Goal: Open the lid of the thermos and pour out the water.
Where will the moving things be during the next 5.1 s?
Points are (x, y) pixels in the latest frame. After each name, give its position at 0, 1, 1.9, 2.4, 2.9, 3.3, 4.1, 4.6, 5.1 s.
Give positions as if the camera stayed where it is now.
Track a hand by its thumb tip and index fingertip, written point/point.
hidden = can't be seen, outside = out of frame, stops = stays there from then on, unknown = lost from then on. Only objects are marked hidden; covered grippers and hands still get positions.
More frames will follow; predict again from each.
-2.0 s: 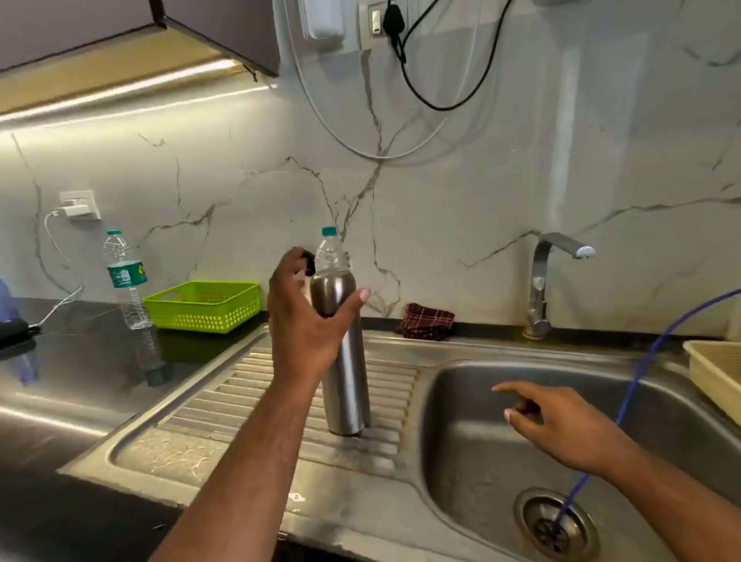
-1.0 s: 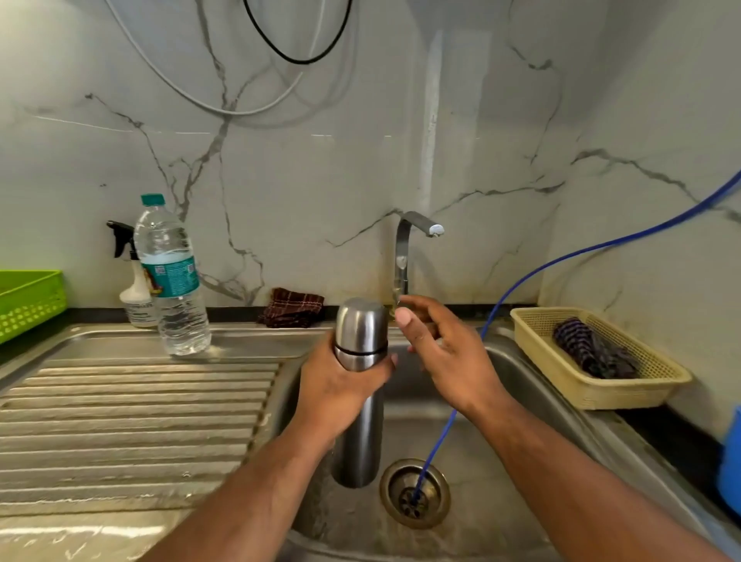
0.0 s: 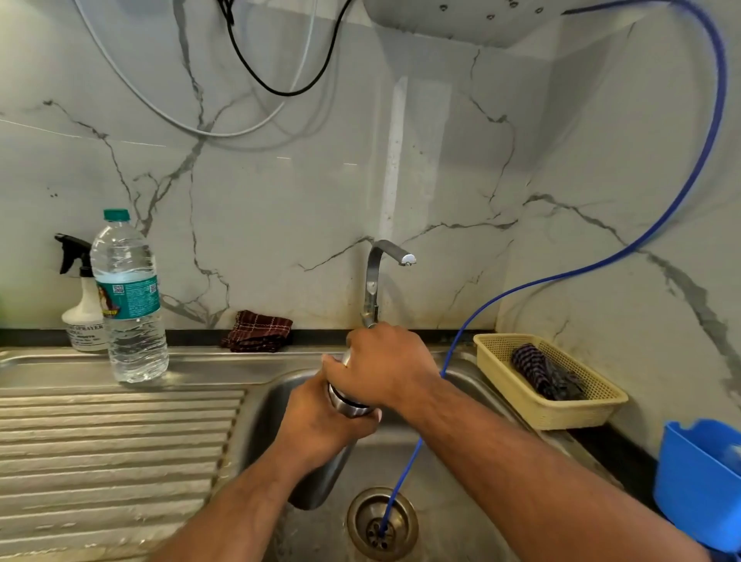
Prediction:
stainless steel thermos body: (325, 454) (322, 463) (324, 469) (316, 461) (313, 460) (318, 467) (328, 476) stops
steel cup lid with black lining: (352, 377) (358, 384) (378, 380) (422, 492) (424, 485) stops
black thermos stopper: hidden hidden (358, 397) (345, 377) (343, 377) (354, 382) (368, 395) stops
left hand: (380, 419)/(364, 384) (373, 430)/(361, 383) (376, 444)/(365, 392) (365, 425)/(342, 390) (362, 425)/(340, 388) (371, 433)/(353, 390) (376, 452)/(372, 405) stops
right hand: (322, 353)/(353, 354) (346, 388)/(366, 331) (377, 408)/(365, 358) (417, 505)/(411, 475) (434, 487)/(439, 479) (381, 343)/(388, 375) (360, 424)/(345, 367) (355, 416)/(345, 378) (346, 400)/(354, 380)

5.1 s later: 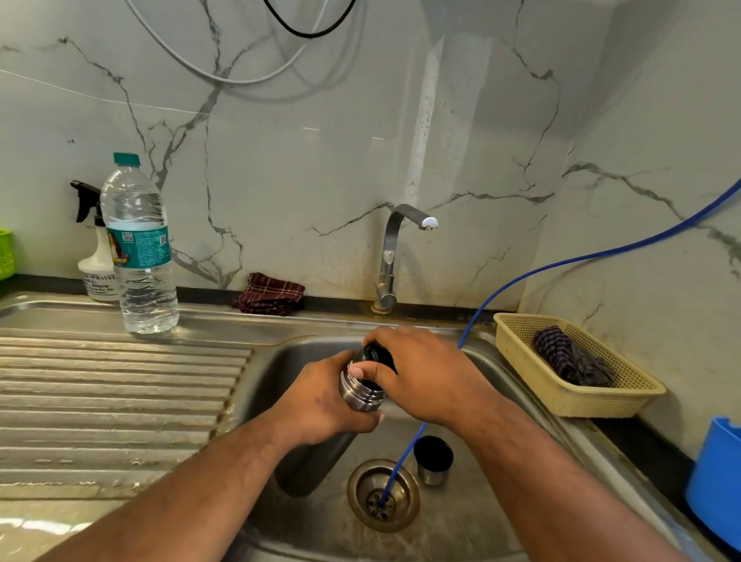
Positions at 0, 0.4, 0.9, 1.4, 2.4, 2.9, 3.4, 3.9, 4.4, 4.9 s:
stainless steel thermos body: (324, 443) (324, 441) (318, 439) (323, 442) (328, 434) (329, 430) (333, 430) (368, 405) (441, 419) (451, 416)
black thermos stopper: (377, 360) (377, 366) (371, 367) (373, 365) (472, 426) (429, 463) (382, 502) stops
left hand: (381, 422)/(378, 374) (379, 424)/(377, 376) (373, 427)/(372, 375) (378, 428)/(377, 377) (379, 430)/(371, 377) (378, 429)/(370, 379) (384, 422)/(371, 370) (392, 359)/(365, 339) (346, 380)/(326, 370) (340, 377)/(328, 372)
right hand: (352, 365)/(362, 346) (344, 358)/(366, 324) (361, 393)/(344, 325) (355, 385)/(358, 349) (465, 442)/(469, 418) unknown

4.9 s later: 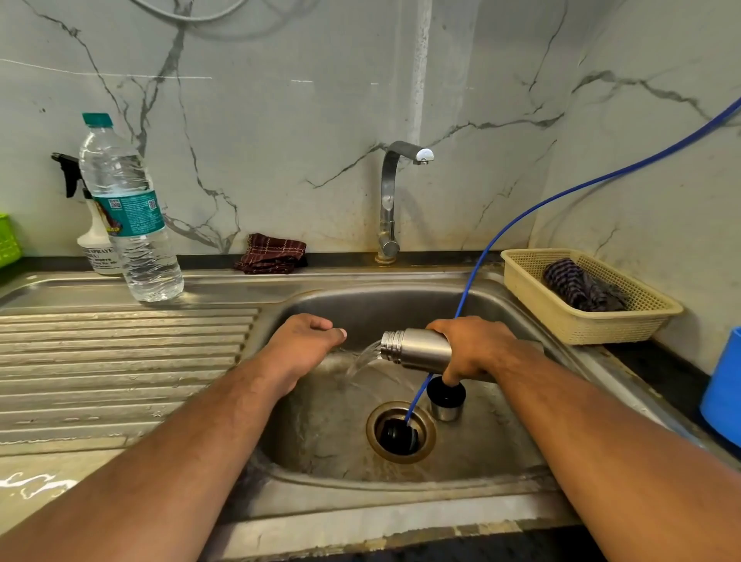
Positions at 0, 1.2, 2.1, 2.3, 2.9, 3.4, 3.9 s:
stainless steel thermos body: (461, 355) (457, 342) (437, 310) (426, 305) (432, 303) (388, 271) (402, 277)
left hand: (346, 325)/(335, 322) (341, 322)/(339, 326) (341, 322)/(339, 323) (342, 322)/(338, 321) (344, 323)/(336, 313) (383, 340)/(360, 304) (410, 350)/(379, 309)
right hand: (445, 382)/(426, 335) (443, 367)/(415, 318) (422, 329)/(387, 287) (413, 328)/(375, 287) (419, 327)/(379, 283) (392, 310)/(327, 272) (370, 283)/(428, 226)

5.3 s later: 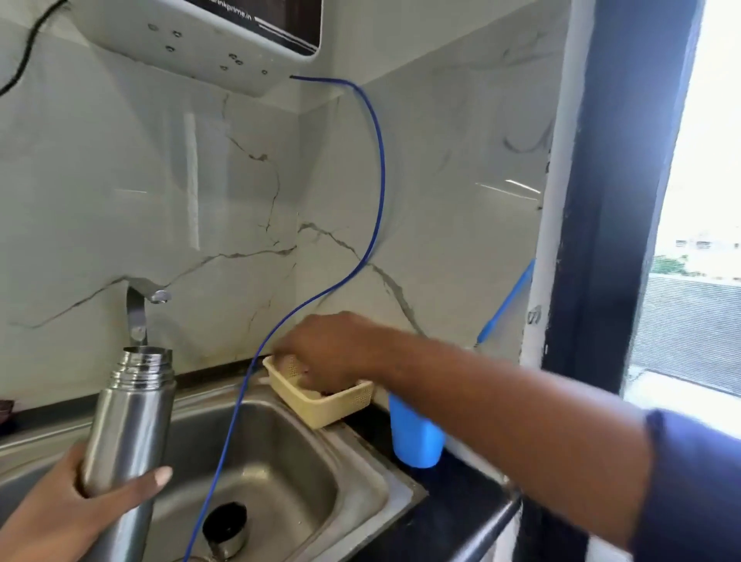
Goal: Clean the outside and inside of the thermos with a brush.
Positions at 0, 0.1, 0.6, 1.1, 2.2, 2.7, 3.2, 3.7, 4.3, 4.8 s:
stainless steel thermos body: (127, 454) (137, 455) (145, 475) (144, 478) (135, 484) (98, 485) (51, 503) (58, 509) (45, 506) (56, 514)
blue and white bottle brush: (477, 344) (477, 344) (448, 368) (432, 352) (441, 296) (376, 252) (200, 391) (185, 411) (164, 464) (177, 421)
left hand: (150, 498)/(124, 464) (178, 489)/(143, 444) (193, 501)/(148, 433) (198, 499)/(151, 447) (191, 501)/(152, 457) (147, 460)/(121, 455) (7, 453)/(66, 476) (27, 461)/(81, 481) (30, 448)/(65, 482) (13, 463)/(80, 477)
right hand: (297, 370)/(279, 359) (377, 372)/(355, 356) (465, 359)/(441, 345) (434, 336)/(427, 336) (458, 296)/(433, 283) (387, 273)/(377, 251) (206, 409)/(202, 398) (195, 428)/(167, 406) (174, 475)/(147, 465) (186, 434)/(172, 423)

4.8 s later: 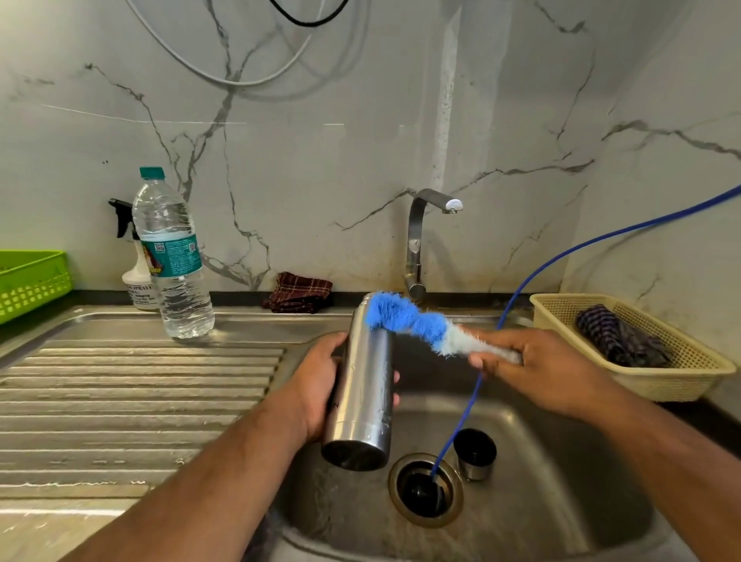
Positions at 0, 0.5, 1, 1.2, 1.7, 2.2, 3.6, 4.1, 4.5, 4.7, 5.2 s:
stainless steel thermos body: (364, 382) (335, 350) (354, 361) (358, 368) (362, 380) (367, 383) (366, 378) (368, 367) (359, 368) (360, 365) (367, 373)
blue and white bottle brush: (475, 344) (485, 378) (477, 385) (473, 368) (466, 346) (468, 358) (478, 357) (475, 388) (468, 352) (474, 388) (471, 365)
left hand: (341, 332)/(377, 360) (312, 325)/(348, 343) (332, 326)/(367, 346) (337, 328)/(377, 351) (361, 322)/(387, 355) (364, 335)/(393, 361) (365, 322)/(385, 361) (365, 309)/(378, 343) (346, 315)/(377, 350) (341, 321)/(374, 351) (350, 325)/(380, 355)
right hand: (469, 358)/(458, 342) (483, 387)/(462, 378) (468, 400)/(442, 377) (475, 384)/(451, 362) (465, 356)/(448, 350) (472, 363)/(451, 347) (476, 373)/(457, 348) (469, 394)/(445, 370) (465, 367)/(453, 362) (469, 394)/(445, 370) (472, 381)/(452, 363)

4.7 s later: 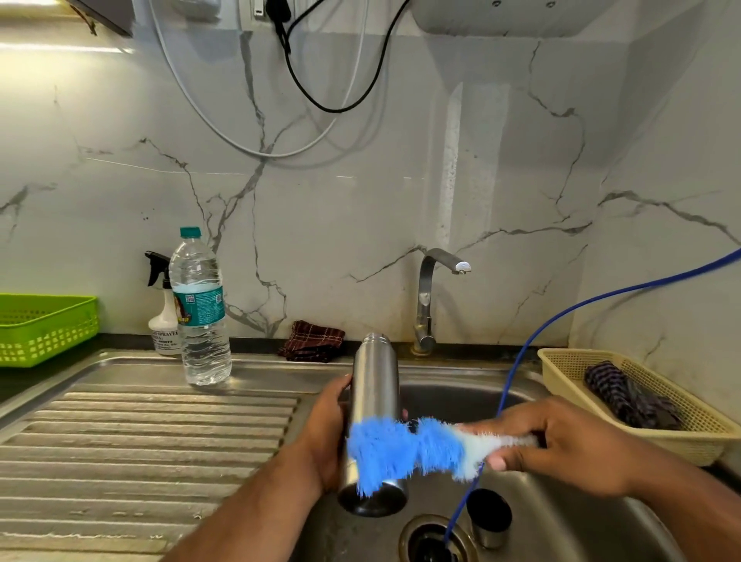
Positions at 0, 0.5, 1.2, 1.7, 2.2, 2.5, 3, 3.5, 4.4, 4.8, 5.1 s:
stainless steel thermos body: (374, 419) (381, 428) (376, 422) (377, 427) (378, 439) (379, 441) (380, 437) (369, 429) (362, 411) (379, 421) (383, 434)
blue and white bottle brush: (486, 447) (483, 424) (481, 460) (483, 395) (476, 398) (476, 401) (479, 431) (483, 435) (487, 434) (495, 459) (495, 479)
left hand: (357, 374)/(387, 405) (365, 379)/(393, 408) (367, 381)/(394, 396) (378, 366)/(417, 407) (377, 380)/(421, 419) (396, 363)/(432, 387) (372, 379)/(405, 410) (365, 365)/(401, 399) (336, 366)/(377, 391) (376, 370)/(392, 404) (374, 376)/(396, 400)
right hand: (481, 454)/(457, 428) (484, 441)/(464, 421) (481, 447)/(448, 431) (487, 389)/(489, 425) (475, 405)/(455, 375) (474, 418)/(454, 377) (480, 440)/(449, 398) (488, 451)/(450, 406) (488, 451)/(455, 420) (493, 470)/(452, 435) (496, 485)/(448, 446)

